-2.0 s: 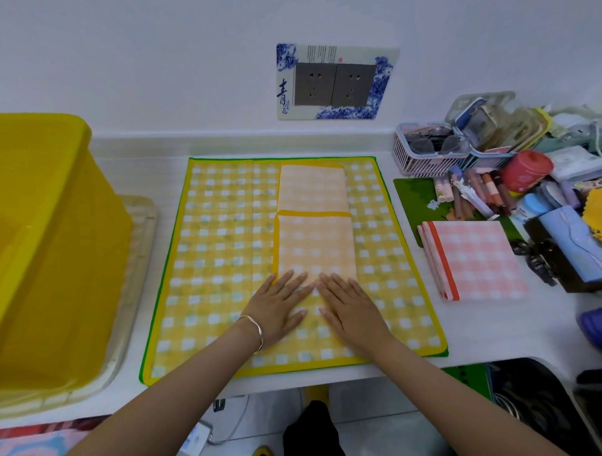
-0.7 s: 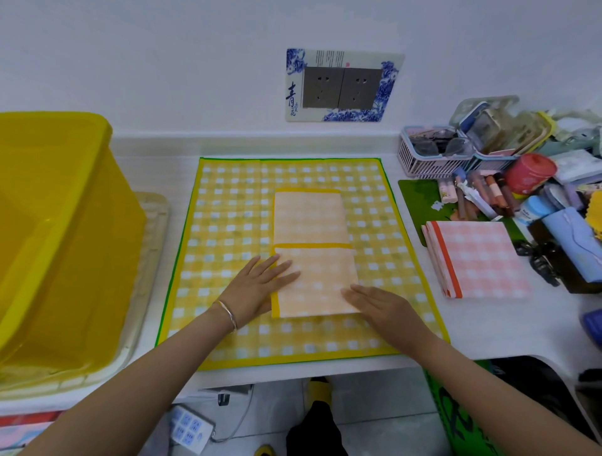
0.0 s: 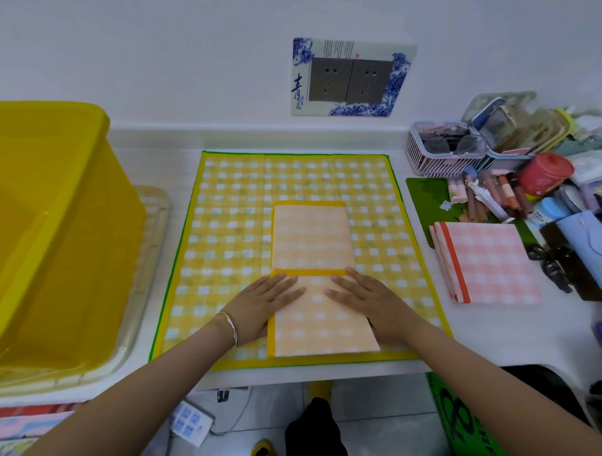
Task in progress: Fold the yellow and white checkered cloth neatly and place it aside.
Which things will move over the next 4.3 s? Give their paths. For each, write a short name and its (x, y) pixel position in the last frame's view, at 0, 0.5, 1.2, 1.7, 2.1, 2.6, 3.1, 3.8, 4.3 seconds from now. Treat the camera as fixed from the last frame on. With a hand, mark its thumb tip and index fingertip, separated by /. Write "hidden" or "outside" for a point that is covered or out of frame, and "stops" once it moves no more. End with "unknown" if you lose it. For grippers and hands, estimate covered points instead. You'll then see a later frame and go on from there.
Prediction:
orange-yellow checkered cloth: (315, 275) (315, 261) (314, 233) (311, 236) (308, 235) (308, 234) (312, 235) (325, 254) (434, 252)
left hand: (266, 327)/(302, 287) (266, 278)/(283, 265) (279, 260)/(267, 269) (286, 262)/(268, 235) (297, 257)/(291, 230) (293, 253)/(286, 227) (278, 225)/(265, 219) (289, 233)/(280, 233) (378, 222)/(375, 222)
right hand: (344, 320)/(328, 286) (352, 275)/(337, 270) (345, 251)/(357, 250) (341, 253)/(351, 251) (327, 251)/(336, 235) (325, 250)/(330, 231) (347, 226)/(355, 218) (351, 231)/(348, 231) (466, 228)/(451, 229)

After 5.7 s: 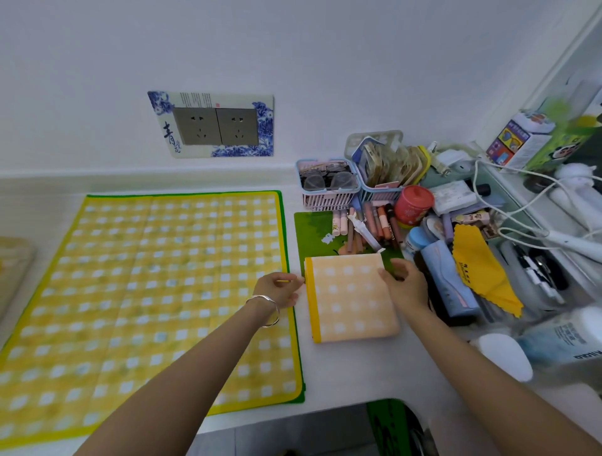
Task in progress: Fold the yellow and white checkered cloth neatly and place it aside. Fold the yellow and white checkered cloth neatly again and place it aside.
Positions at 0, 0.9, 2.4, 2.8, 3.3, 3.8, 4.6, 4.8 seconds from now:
yellow and white checkered cloth: (165, 296) (165, 296) (161, 281) (177, 263) (192, 263) (194, 259) (190, 259) (189, 258)
left hand: (302, 278)/(296, 279) (86, 415)/(115, 372) (75, 358)/(59, 374) (91, 262)/(91, 265) (138, 289)/(148, 279) (149, 301)/(155, 293) (142, 309)/(150, 276) (138, 307)/(151, 276)
right hand: (380, 270)/(388, 262) (128, 420)/(132, 397) (147, 360)/(151, 362) (170, 280)/(173, 285) (197, 251)/(202, 252) (162, 286)/(165, 268) (242, 288)/(254, 263) (242, 284)/(258, 262)

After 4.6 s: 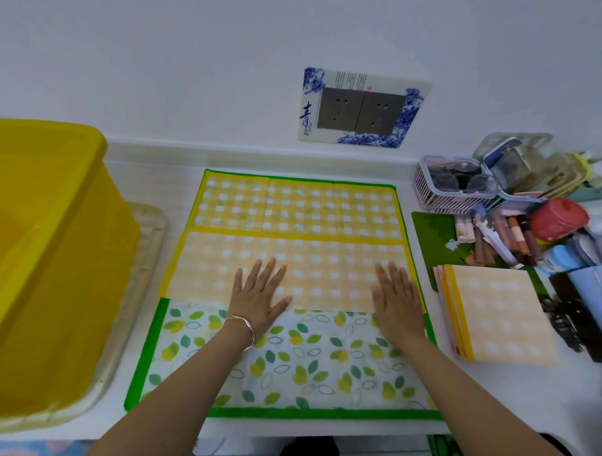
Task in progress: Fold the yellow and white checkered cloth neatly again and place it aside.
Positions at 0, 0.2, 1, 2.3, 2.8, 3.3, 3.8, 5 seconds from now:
yellow and white checkered cloth: (298, 246) (297, 245) (300, 247) (293, 272) (293, 283) (302, 273) (303, 263) (302, 260)
left hand: (289, 298)/(282, 262) (285, 295)/(282, 262) (229, 284)/(231, 256) (243, 345)/(256, 327) (255, 317)/(241, 331) (263, 245)/(258, 231) (278, 269)/(281, 247) (291, 280)/(274, 247)
right hand: (378, 288)/(382, 263) (375, 284)/(387, 262) (293, 283)/(297, 258) (368, 357)/(338, 327) (344, 324)/(375, 335) (349, 260)/(351, 259) (343, 237)/(336, 235) (341, 264)/(348, 243)

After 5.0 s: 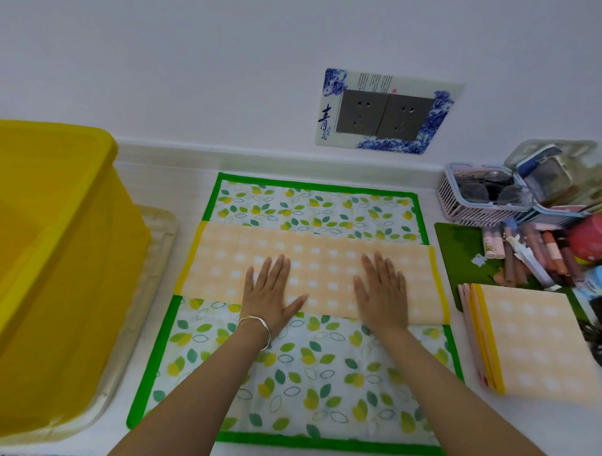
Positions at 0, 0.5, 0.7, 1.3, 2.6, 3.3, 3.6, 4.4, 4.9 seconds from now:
yellow and white checkered cloth: (315, 271) (314, 272) (309, 273) (312, 273) (301, 290) (322, 308) (321, 309) (324, 275) (326, 262)
left hand: (304, 294)/(287, 256) (299, 291)/(286, 255) (292, 281)/(286, 254) (245, 281)/(249, 253) (268, 258)/(258, 262) (279, 321)/(261, 312) (257, 410)/(278, 328) (280, 382)/(279, 321) (279, 310)/(274, 309)
right hand: (358, 278)/(365, 254) (374, 276)/(380, 255) (315, 266)/(318, 245) (305, 274)/(311, 250) (345, 303)/(343, 301) (376, 297)/(376, 295) (389, 359)/(357, 340) (353, 337)/(367, 359) (359, 308)/(370, 299)

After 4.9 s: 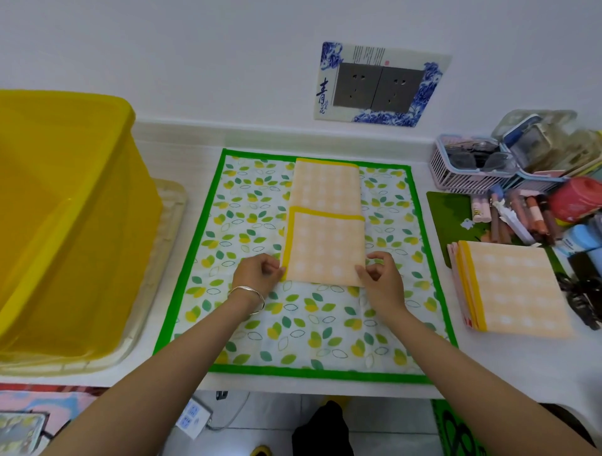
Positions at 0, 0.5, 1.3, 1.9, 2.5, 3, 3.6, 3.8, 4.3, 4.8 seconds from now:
yellow and white checkered cloth: (325, 224) (325, 222) (324, 221) (325, 222) (317, 257) (317, 289) (320, 281) (320, 248) (321, 243) (322, 243)
left hand: (284, 267)/(279, 266) (314, 265)/(313, 239) (313, 268)/(306, 239) (319, 276)/(305, 239) (246, 295)/(308, 262) (268, 340)/(298, 293) (275, 291)/(285, 284) (277, 283)/(275, 285) (284, 268)/(274, 267) (306, 262)/(304, 234)
right hand: (356, 264)/(366, 257) (357, 262)/(365, 256) (334, 265)/(337, 240) (358, 284)/(347, 262) (376, 318)/(348, 300) (339, 338)/(327, 299) (356, 301)/(344, 286) (351, 285)/(356, 285) (350, 264)/(360, 269) (348, 262)/(362, 250)

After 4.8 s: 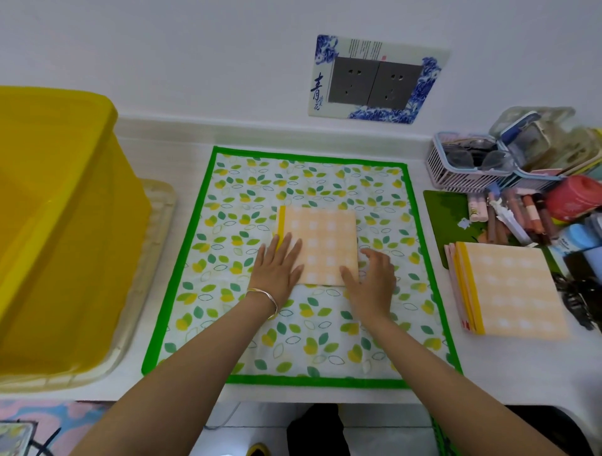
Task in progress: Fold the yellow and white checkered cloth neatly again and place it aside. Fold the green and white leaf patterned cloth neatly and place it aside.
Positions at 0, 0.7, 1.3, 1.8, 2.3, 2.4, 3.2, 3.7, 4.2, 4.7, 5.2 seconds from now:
yellow and white checkered cloth: (318, 245) (316, 244) (317, 245) (329, 259) (416, 294) (446, 297) (526, 286) (514, 290) stops
left hand: (301, 266)/(299, 236) (296, 260)/(294, 235) (292, 241)/(273, 220) (291, 243)/(279, 239) (367, 268)/(355, 264) (393, 271)/(379, 263) (483, 271)/(474, 268) (469, 273)/(462, 272) (410, 277)/(399, 279) (295, 397)/(285, 323) (281, 415)/(285, 336)
right hand: (344, 265)/(359, 252) (311, 252)/(313, 234) (349, 252)/(363, 231) (349, 249)/(353, 251) (449, 278)/(444, 276) (486, 283)/(476, 278) (554, 275)/(552, 268) (543, 277)/(546, 273) (484, 287)/(495, 261) (316, 377)/(318, 351) (311, 385)/(311, 364)

